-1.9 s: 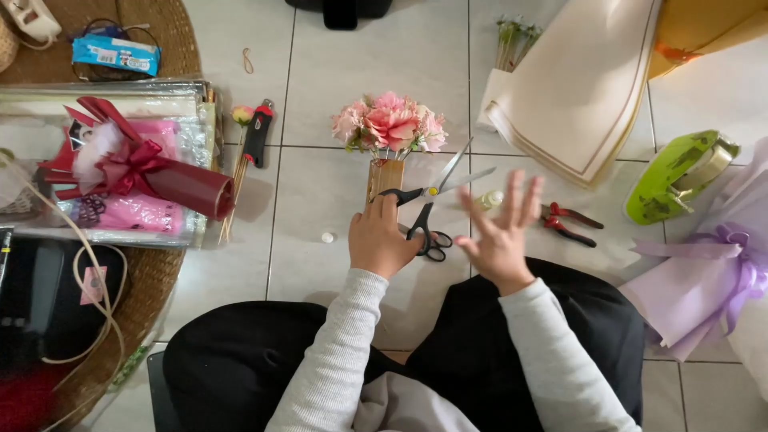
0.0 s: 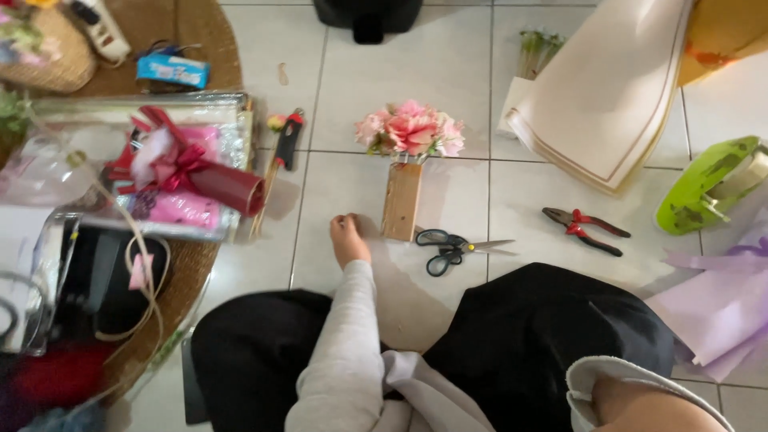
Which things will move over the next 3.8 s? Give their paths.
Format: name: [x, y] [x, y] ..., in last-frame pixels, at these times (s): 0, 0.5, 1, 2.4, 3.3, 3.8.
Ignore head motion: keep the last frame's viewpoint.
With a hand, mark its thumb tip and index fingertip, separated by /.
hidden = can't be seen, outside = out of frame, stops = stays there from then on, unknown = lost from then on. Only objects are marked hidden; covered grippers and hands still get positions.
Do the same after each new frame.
small clear bottle of yellowish liquid: hidden hidden hidden [499, 319] outside hidden
small white bottle cap: hidden hidden hidden [469, 323] outside hidden
left hand: [353, 226]/[351, 220] [348, 62]/[340, 33] [366, 61]/[348, 37] [512, 349]/[488, 321] outside [414, 421]/[425, 394]

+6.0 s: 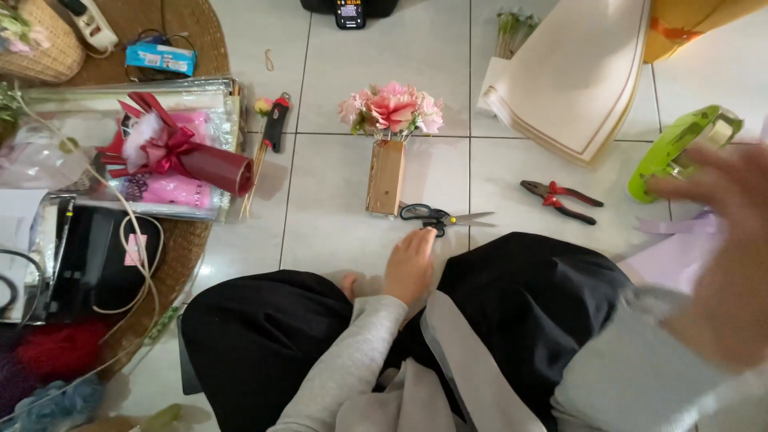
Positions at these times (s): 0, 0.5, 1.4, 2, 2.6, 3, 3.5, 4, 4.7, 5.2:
large black and teal scissors with yellow pivot: [449, 220] [449, 220] [317, 216] [363, 231] [389, 227] [409, 230] [443, 241] [498, 215] [527, 189] [457, 197]
small black scissors: [436, 224] [433, 222] [428, 219] [392, 254] [380, 271] [385, 271] [393, 270] [400, 269] [386, 262] [364, 250]
left hand: [430, 256]/[435, 230] [430, 256]/[423, 215] [333, 238]/[335, 227] [374, 258]/[371, 251] [390, 270]/[391, 246] [397, 273]/[390, 249] [415, 284]/[412, 253] [423, 288]/[426, 262] [399, 271]/[411, 258] [380, 263]/[375, 256]
right hand: [637, 289]/[660, 174] [560, 163]/[606, 138] [448, 233]/[450, 227] [416, 268]/[417, 253] [391, 281]/[393, 273] [404, 265]/[401, 254] [412, 274]/[410, 256] [448, 228]/[454, 217] [468, 234]/[485, 191] [442, 234]/[429, 212]

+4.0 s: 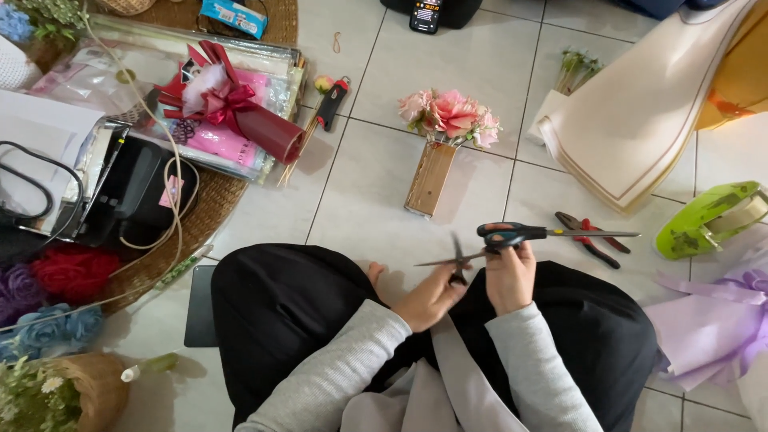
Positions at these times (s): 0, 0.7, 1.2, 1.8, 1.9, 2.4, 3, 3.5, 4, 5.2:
large black and teal scissors with yellow pivot: [547, 233] [582, 213] [512, 207] [494, 241] [504, 240] [481, 245] [491, 258] [469, 236] [462, 251] [446, 259]
small black scissors: [457, 260] [447, 251] [421, 236] [437, 231] [438, 233] [428, 237] [438, 234] [409, 214] [400, 210] [405, 244]
left hand: [462, 286]/[468, 263] [442, 265]/[455, 255] [421, 255]/[416, 247] [430, 253]/[437, 235] [429, 252]/[437, 236] [417, 245]/[423, 229] [452, 261]/[445, 240] [420, 242]/[405, 217] [408, 252]/[386, 214] [409, 262]/[402, 244]
right hand: [494, 235]/[503, 226] [514, 244]/[538, 208] [492, 239]/[480, 216] [457, 243]/[454, 245] [471, 237]/[468, 242] [438, 252]/[438, 247] [453, 246]/[453, 244] [475, 258]/[466, 228] [447, 276]/[465, 265] [432, 285]/[464, 285]

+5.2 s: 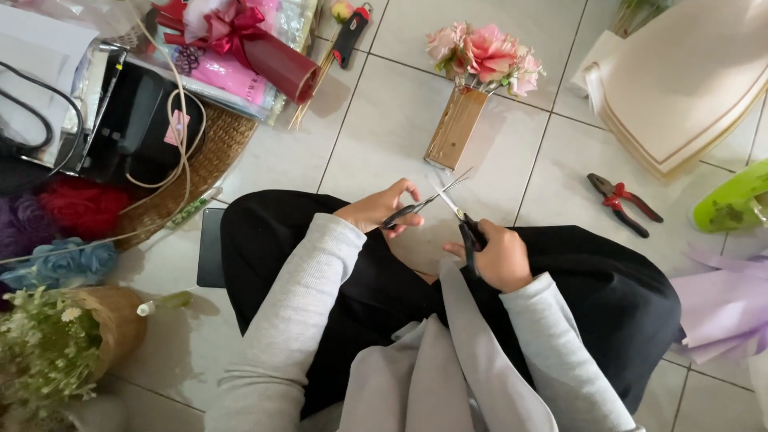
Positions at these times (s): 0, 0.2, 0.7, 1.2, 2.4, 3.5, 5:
large black and teal scissors with yellow pivot: [463, 221] [461, 230] [460, 227] [481, 217] [486, 215] [490, 205] [496, 204]
small black scissors: [424, 203] [423, 205] [418, 204] [423, 200] [430, 190] [440, 195] [428, 172]
left hand: [425, 223]/[418, 202] [424, 221]/[418, 202] [421, 235]/[407, 202] [426, 234]/[410, 194] [442, 226]/[421, 187] [431, 228]/[429, 200] [430, 197]/[422, 186]
right hand: [446, 247]/[479, 249] [438, 251]/[468, 255] [446, 252]/[476, 252] [462, 241]/[495, 240] [470, 241]/[501, 244] [472, 229]/[501, 231] [478, 228]/[493, 246]

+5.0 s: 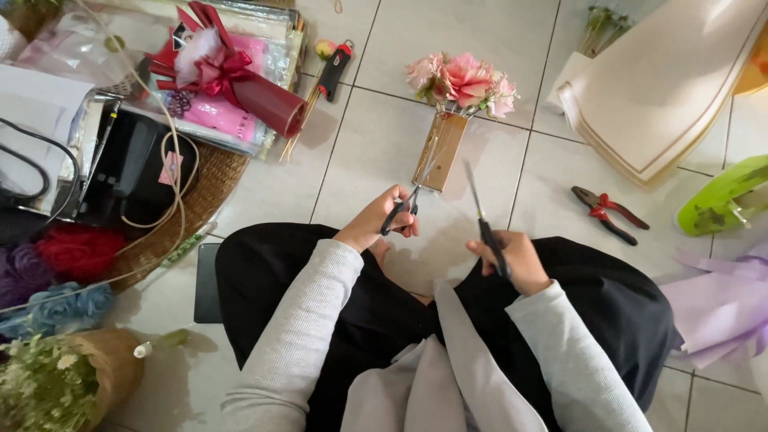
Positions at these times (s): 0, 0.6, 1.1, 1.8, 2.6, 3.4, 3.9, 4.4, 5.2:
large black and teal scissors with yellow pivot: [482, 220] [473, 220] [469, 219] [466, 233] [472, 225] [482, 215] [473, 228] [463, 229] [473, 223]
small black scissors: [414, 193] [432, 219] [425, 217] [414, 216] [428, 231] [428, 211] [428, 222] [424, 214] [430, 222]
left hand: [417, 217]/[410, 206] [429, 253]/[428, 227] [423, 255]/[418, 223] [427, 237]/[408, 238] [434, 279]/[412, 257] [433, 254]/[406, 224] [437, 257]/[412, 245] [433, 241]/[415, 253] [435, 263]/[402, 243]
right hand: [467, 244]/[483, 260] [458, 242]/[475, 254] [455, 247]/[472, 255] [454, 262]/[477, 269] [459, 249]/[484, 264] [463, 242]/[483, 253] [455, 249]/[473, 256] [454, 252]/[469, 268] [460, 249]/[486, 264]

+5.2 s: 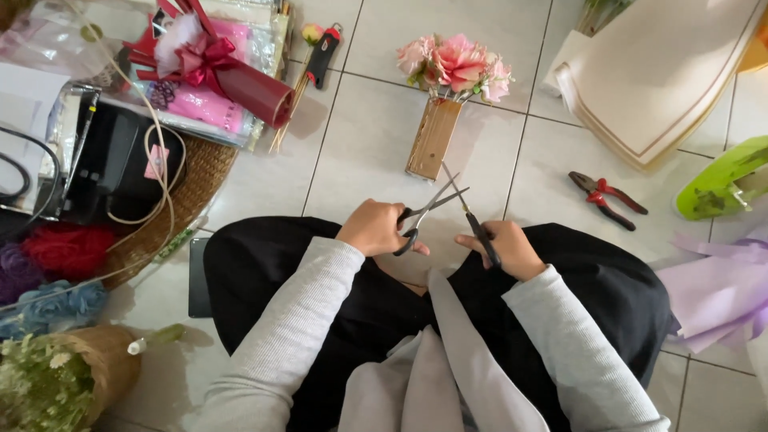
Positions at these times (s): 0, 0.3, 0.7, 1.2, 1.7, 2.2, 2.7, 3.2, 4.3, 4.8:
large black and teal scissors with yellow pivot: [468, 214] [467, 214] [467, 225] [465, 214] [496, 204] [462, 219] [460, 222] [457, 226] [458, 220] [459, 218]
small black scissors: [424, 212] [424, 209] [419, 209] [405, 198] [416, 196] [408, 213] [415, 206] [411, 203] [408, 204] [419, 209]
left hand: [429, 255]/[396, 234] [427, 250]/[395, 226] [421, 248]/[391, 228] [420, 216]/[404, 218] [429, 232]/[397, 216] [429, 227]/[400, 240] [424, 223]/[399, 243] [428, 231]/[392, 236] [423, 212]/[402, 238] [428, 220]/[407, 246]
right hand: [455, 240]/[481, 255] [454, 243]/[473, 254] [458, 246]/[479, 247] [451, 242]/[472, 243] [472, 224]/[487, 232] [452, 243]/[486, 244] [448, 247]/[483, 249] [445, 249]/[474, 255] [442, 246]/[464, 259] [444, 241]/[465, 260]

